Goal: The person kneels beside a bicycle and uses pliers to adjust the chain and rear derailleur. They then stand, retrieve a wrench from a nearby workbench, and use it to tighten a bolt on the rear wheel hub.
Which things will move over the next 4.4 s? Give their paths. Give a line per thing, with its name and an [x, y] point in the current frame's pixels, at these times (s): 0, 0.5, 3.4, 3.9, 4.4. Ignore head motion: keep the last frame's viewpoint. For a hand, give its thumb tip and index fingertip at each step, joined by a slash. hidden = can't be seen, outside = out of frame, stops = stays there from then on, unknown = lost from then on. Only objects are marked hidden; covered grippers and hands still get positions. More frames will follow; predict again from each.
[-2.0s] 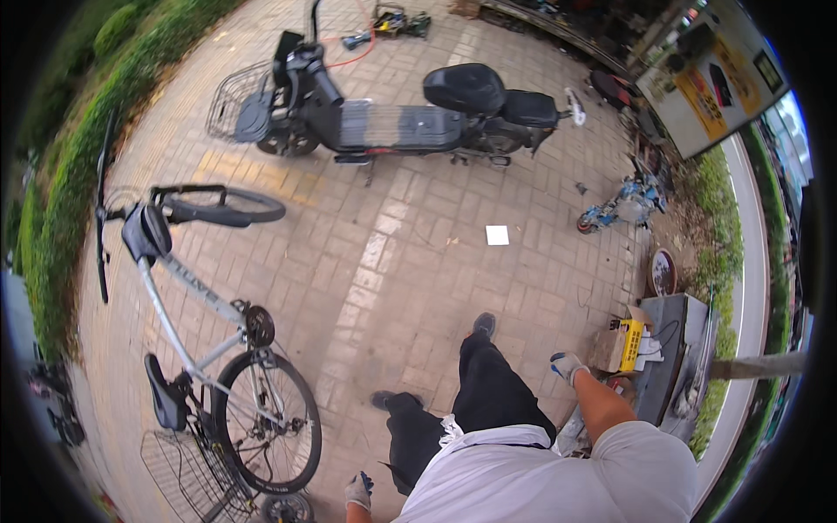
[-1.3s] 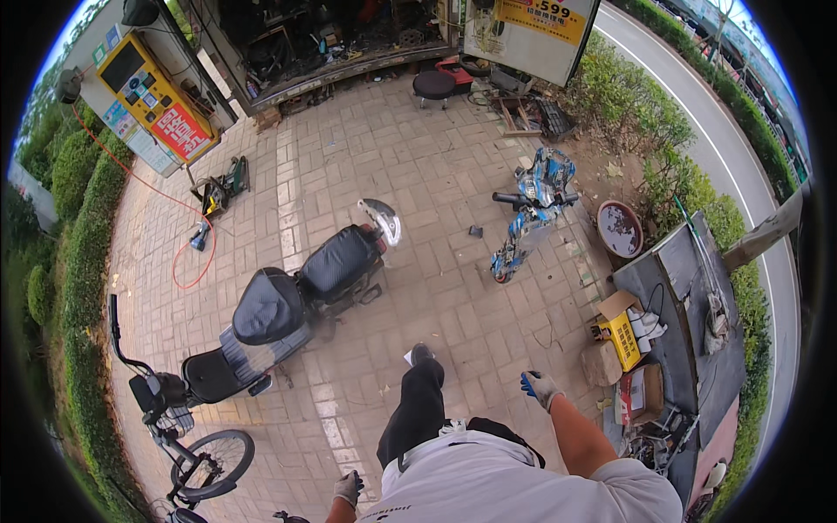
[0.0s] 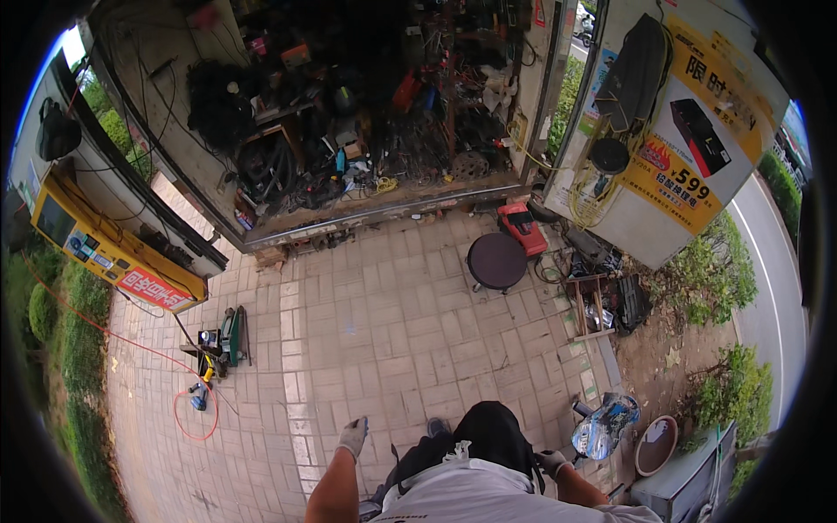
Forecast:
left hand: [364, 419]/[366, 422] [343, 334]/[351, 345] unknown
right hand: [535, 453]/[535, 458] [503, 278]/[504, 285] [438, 173]/[442, 165] [437, 151]/[445, 151] [446, 162]/[447, 166]

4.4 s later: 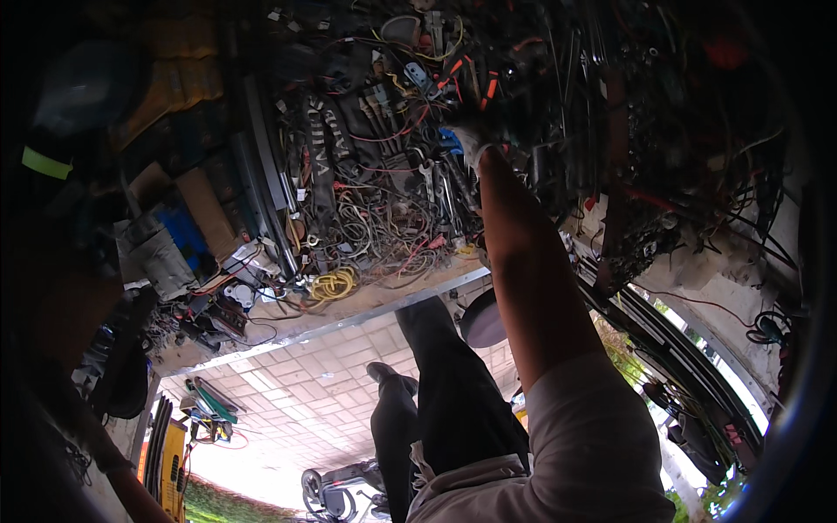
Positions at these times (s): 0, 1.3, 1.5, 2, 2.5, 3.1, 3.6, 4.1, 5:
silver offset ring wrench: hidden hidden hidden hidden hidden hidden [268, 293] [277, 493] [443, 516]
blue-coated grey work glove: hidden hidden hidden [301, 458] [246, 421] [197, 356] [208, 290] [270, 495] [457, 518]
right hand: [442, 115]/[437, 113] [500, 156]/[498, 139] [511, 237]/[518, 192] [254, 447]/[262, 431] [174, 420]/[191, 385] [231, 361]/[225, 334] [210, 281]/[220, 263] [273, 490]/[269, 488] [457, 517]/[456, 513]

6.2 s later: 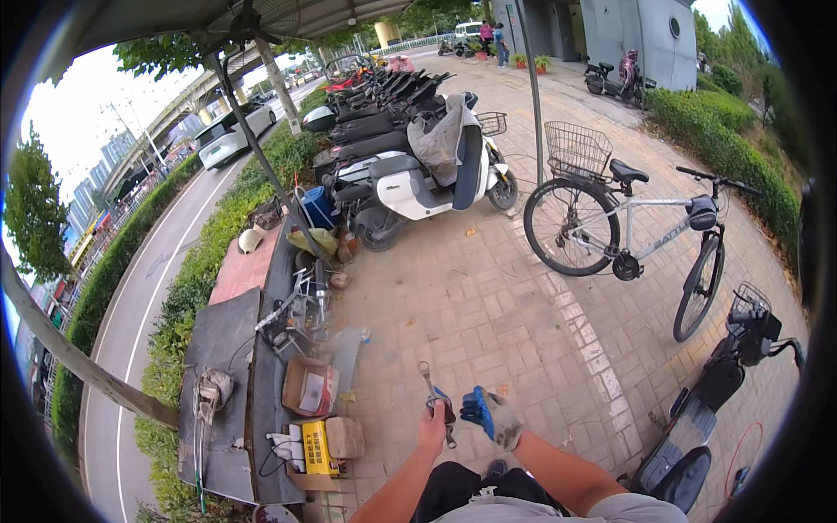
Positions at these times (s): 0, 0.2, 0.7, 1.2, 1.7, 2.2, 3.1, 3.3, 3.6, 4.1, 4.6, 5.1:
silver offset ring wrench: [435, 401] [438, 329] [452, 256] [515, 221] [540, 251] [535, 241] [551, 234] [548, 237] [547, 241] [542, 243] [545, 246] [551, 236]
blue-coated grey work glove: [475, 411] [460, 377] [470, 317] [463, 284] [521, 282] stops
grey work glove with blue fingertips: hidden hidden [497, 356] [471, 310] [549, 307] stops
left hand: [445, 403]/[449, 410] [441, 335]/[447, 347] [461, 249]/[458, 264] [511, 223]/[504, 226] [517, 233]/[527, 234] [550, 113]/[557, 115] [546, 124]/[548, 133] [546, 126]/[549, 135] [545, 127]/[545, 133] [547, 124]/[548, 132] [545, 122]/[548, 131] [541, 132]/[551, 133]
right hand: [481, 390]/[469, 395] [459, 341]/[445, 344] [486, 279]/[485, 272] [517, 214]/[512, 219] [544, 248]/[540, 254] [543, 240]/[540, 240] [553, 231]/[549, 230] [550, 233]/[548, 235] [545, 235]/[544, 242] [538, 236]/[534, 239] [546, 244]/[539, 245] [550, 232]/[548, 230]

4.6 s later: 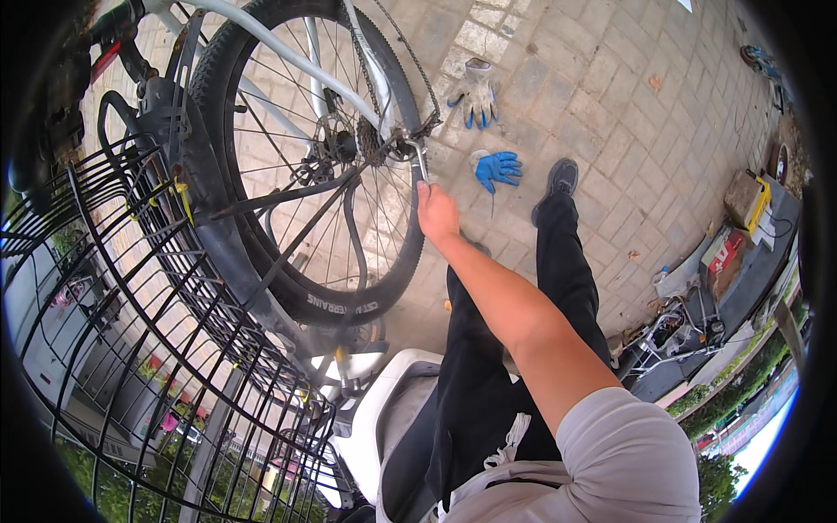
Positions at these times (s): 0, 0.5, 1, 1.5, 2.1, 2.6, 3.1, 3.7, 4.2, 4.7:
silver offset ring wrench: [425, 180] [420, 185] [408, 188] [429, 182] [429, 183] [424, 178] [428, 177] [430, 139] [482, 127] [441, 83]
left hand: outside outside outside outside/[244, 506] outside/[249, 497] outside/[255, 496] outside/[224, 493] [355, 428]/[348, 397] [503, 184]/[492, 177] [404, 205]/[387, 197]
right hand: [424, 182]/[429, 195] [411, 195]/[410, 202] [393, 200]/[392, 208] [429, 190]/[435, 185] [420, 186]/[425, 191] [407, 178]/[413, 193] [423, 197]/[431, 192] [433, 146]/[439, 141] [468, 124]/[451, 107] [426, 93]/[439, 90]

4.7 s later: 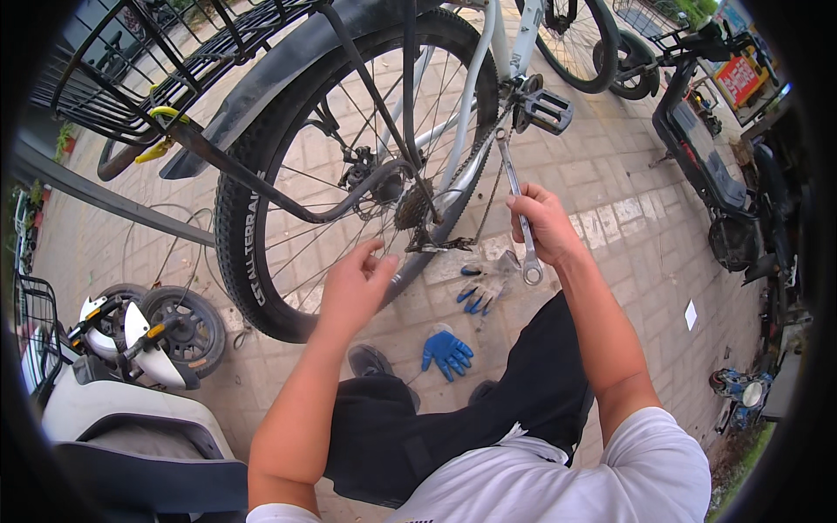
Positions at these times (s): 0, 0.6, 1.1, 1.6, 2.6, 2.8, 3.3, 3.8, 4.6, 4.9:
silver offset ring wrench: [518, 205] [517, 191] [477, 207] [417, 278] [485, 310] [495, 311] hidden hidden hidden hidden
left hand: [394, 262]/[382, 247] [317, 220]/[323, 205] unknown
right hand: [505, 199]/[512, 209] [502, 182]/[499, 200] [475, 187]/[475, 201] [419, 289]/[422, 286] [480, 333]/[481, 324] [471, 354]/[473, 351] [779, 335]/[781, 297] [708, 464]/[697, 471] unknown

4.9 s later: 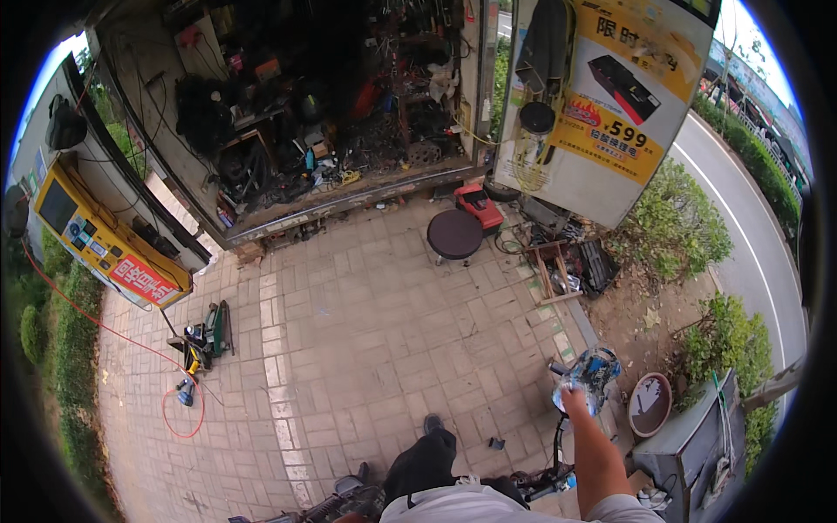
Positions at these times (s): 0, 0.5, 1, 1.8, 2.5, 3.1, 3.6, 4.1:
left hand: [369, 494]/[366, 501] [353, 250]/[352, 254] [365, 167]/[364, 165] [277, 88]/[275, 93] [280, 82]/[264, 89] [301, 78]/[301, 82] [302, 56]/[302, 60] [305, 41]/[304, 46]
right hand: [560, 389]/[562, 392] [523, 327]/[527, 331] [330, 63]/[332, 63] [360, 92]/[365, 95] [349, 57]/[352, 61] [341, 42]/[342, 46] [324, 22]/[325, 24] [343, 33]/[344, 34]

